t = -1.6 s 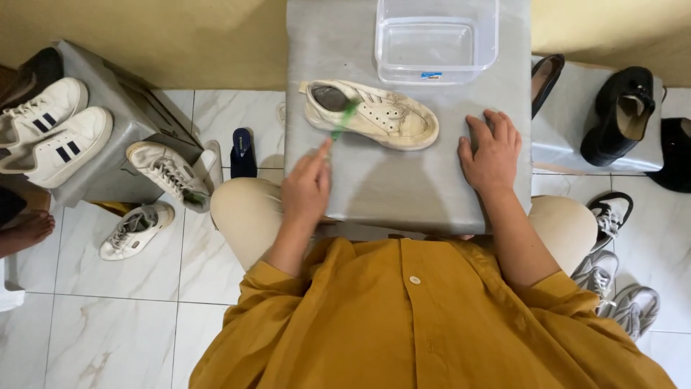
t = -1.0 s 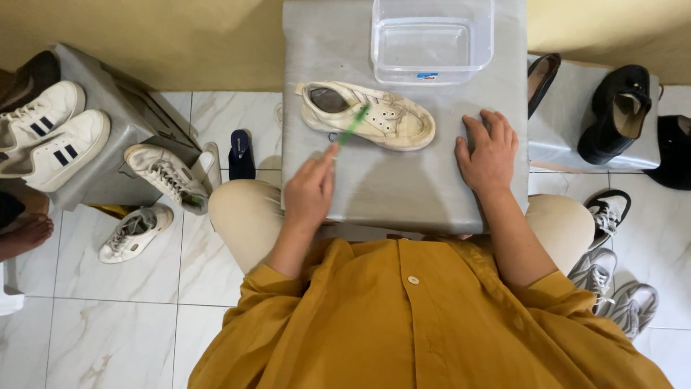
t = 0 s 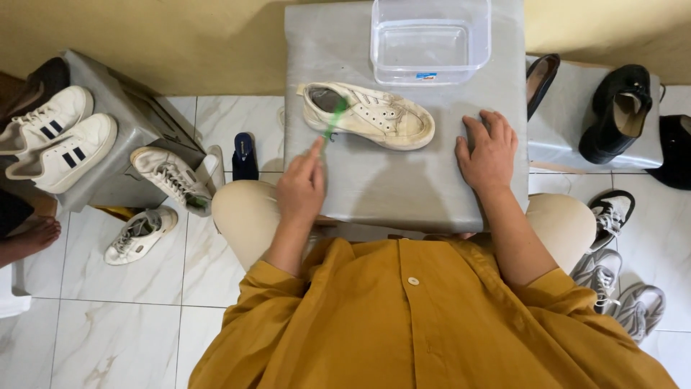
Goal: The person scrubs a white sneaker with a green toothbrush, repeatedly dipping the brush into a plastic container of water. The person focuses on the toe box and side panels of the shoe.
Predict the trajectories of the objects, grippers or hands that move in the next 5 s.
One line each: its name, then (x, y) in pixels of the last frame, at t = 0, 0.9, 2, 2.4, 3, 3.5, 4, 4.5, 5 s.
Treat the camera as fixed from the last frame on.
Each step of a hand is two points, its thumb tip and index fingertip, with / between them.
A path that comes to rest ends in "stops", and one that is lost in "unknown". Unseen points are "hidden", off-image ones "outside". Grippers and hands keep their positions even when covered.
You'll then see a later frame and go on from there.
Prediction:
green toothbrush: (331, 124) (315, 131) (300, 122) (313, 131) (296, 118) (297, 119) (301, 119) (292, 116) (293, 115)
left hand: (319, 164)/(324, 140) (297, 165)/(304, 144) (290, 161)/(292, 138) (302, 164)/(303, 144) (281, 160)/(284, 138) (281, 160)/(284, 137) (288, 162)/(289, 138) (280, 159)/(281, 136) (282, 160)/(283, 137)

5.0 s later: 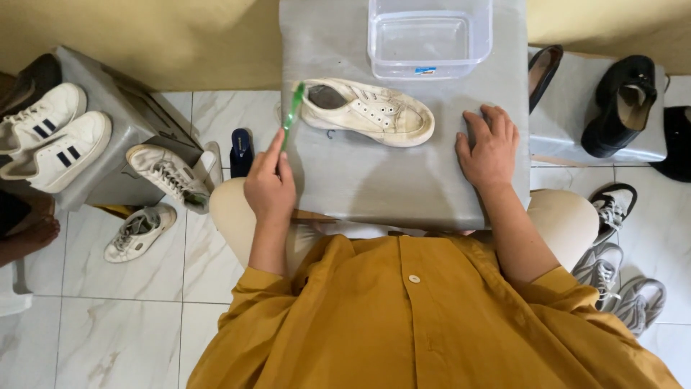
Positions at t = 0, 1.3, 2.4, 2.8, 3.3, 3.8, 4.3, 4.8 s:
green toothbrush: (293, 110) (309, 127) (393, 29) (382, 32) (380, 9) (368, 45) (384, 78) (319, 126)
left hand: (282, 156)/(282, 132) (297, 166)/(300, 143) (355, 51)/(372, 46) (344, 47)/(361, 47) (364, 24)/(372, 12) (355, 85)/(341, 40) (359, 121)/(370, 92) (306, 167)/(309, 144)

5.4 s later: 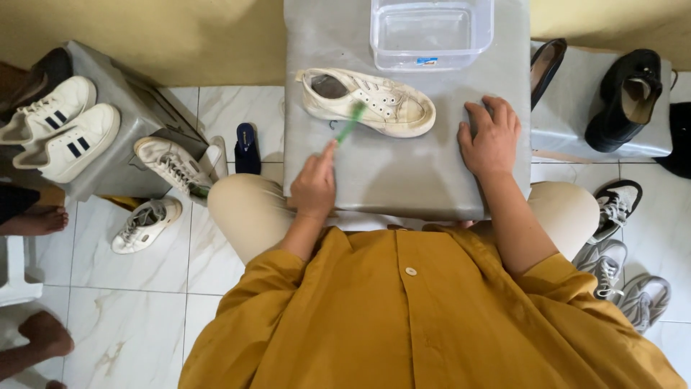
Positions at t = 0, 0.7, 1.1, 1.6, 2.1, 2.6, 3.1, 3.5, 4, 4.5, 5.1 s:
green toothbrush: (347, 129) (347, 123) (334, 124) (361, 140) (344, 130) (328, 130) (329, 125) (356, 133) (343, 121) (345, 118) (352, 114)
left hand: (329, 161)/(334, 143) (327, 158)/(335, 138) (320, 163)/(324, 142) (335, 170)/(346, 154) (327, 165)/(333, 146) (312, 166)/(317, 148) (316, 163)/(320, 145) (339, 166)/(346, 148) (327, 160)/(332, 140) (328, 158)/(333, 134) (335, 153)/(341, 126)

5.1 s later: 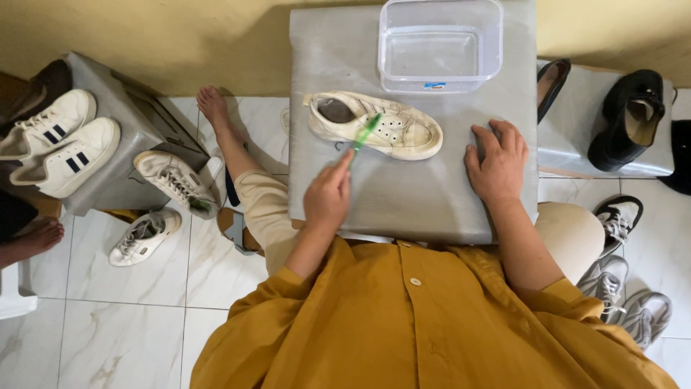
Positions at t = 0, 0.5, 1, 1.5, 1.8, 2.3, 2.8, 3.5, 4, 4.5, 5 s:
green toothbrush: (364, 135) (367, 142) (368, 142) (373, 150) (361, 145) (348, 135) (350, 136) (373, 151) (346, 130) stops
left hand: (346, 174)/(352, 148) (349, 179)/(355, 153) (352, 178)/(359, 152) (356, 180)/(366, 154) (344, 178)/(353, 153) (331, 171)/(338, 147) (332, 172)/(339, 149) (351, 181)/(363, 159) (332, 167)/(337, 144) stops

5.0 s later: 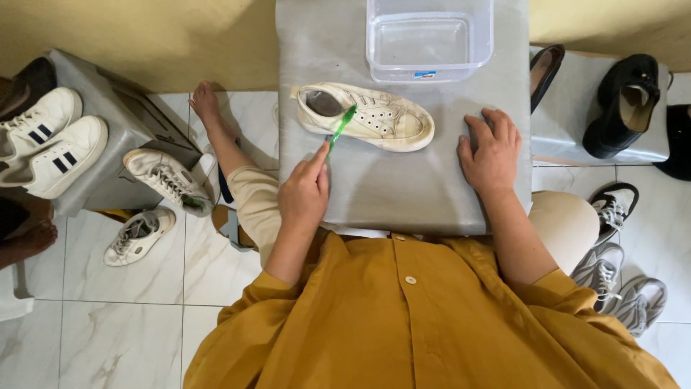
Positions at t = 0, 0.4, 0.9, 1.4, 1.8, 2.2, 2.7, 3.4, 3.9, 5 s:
green toothbrush: (340, 129) (344, 132) (341, 133) (352, 134) (368, 144) (357, 145) (317, 138) (329, 130) (286, 129) (331, 139)
left hand: (323, 168)/(329, 142) (328, 167)/(335, 142) (325, 167)/(331, 142) (334, 170)/(341, 144) (346, 180)/(358, 155) (337, 181)/(345, 155) (300, 176)/(309, 147) (311, 170)/(317, 145) (279, 172)/(279, 148) (315, 175)/(320, 151)

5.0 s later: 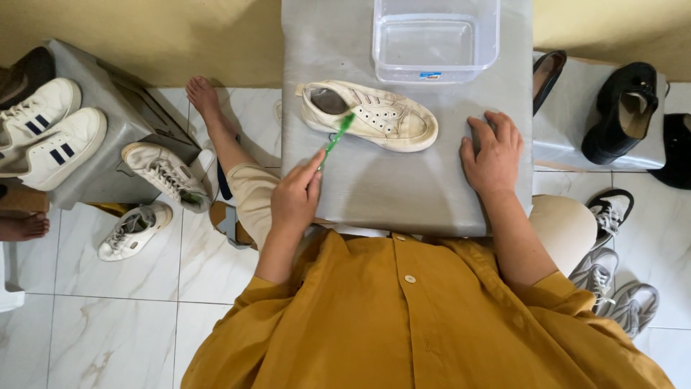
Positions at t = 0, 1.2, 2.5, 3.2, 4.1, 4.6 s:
green toothbrush: (336, 138) (316, 131) (320, 127) (367, 145) (379, 133) (366, 116)
left hand: (319, 174)/(324, 151) (304, 169)/(306, 145) (308, 169)/(310, 144) (349, 178)/(358, 153) (363, 171)/(372, 148) (357, 153)/(363, 128)

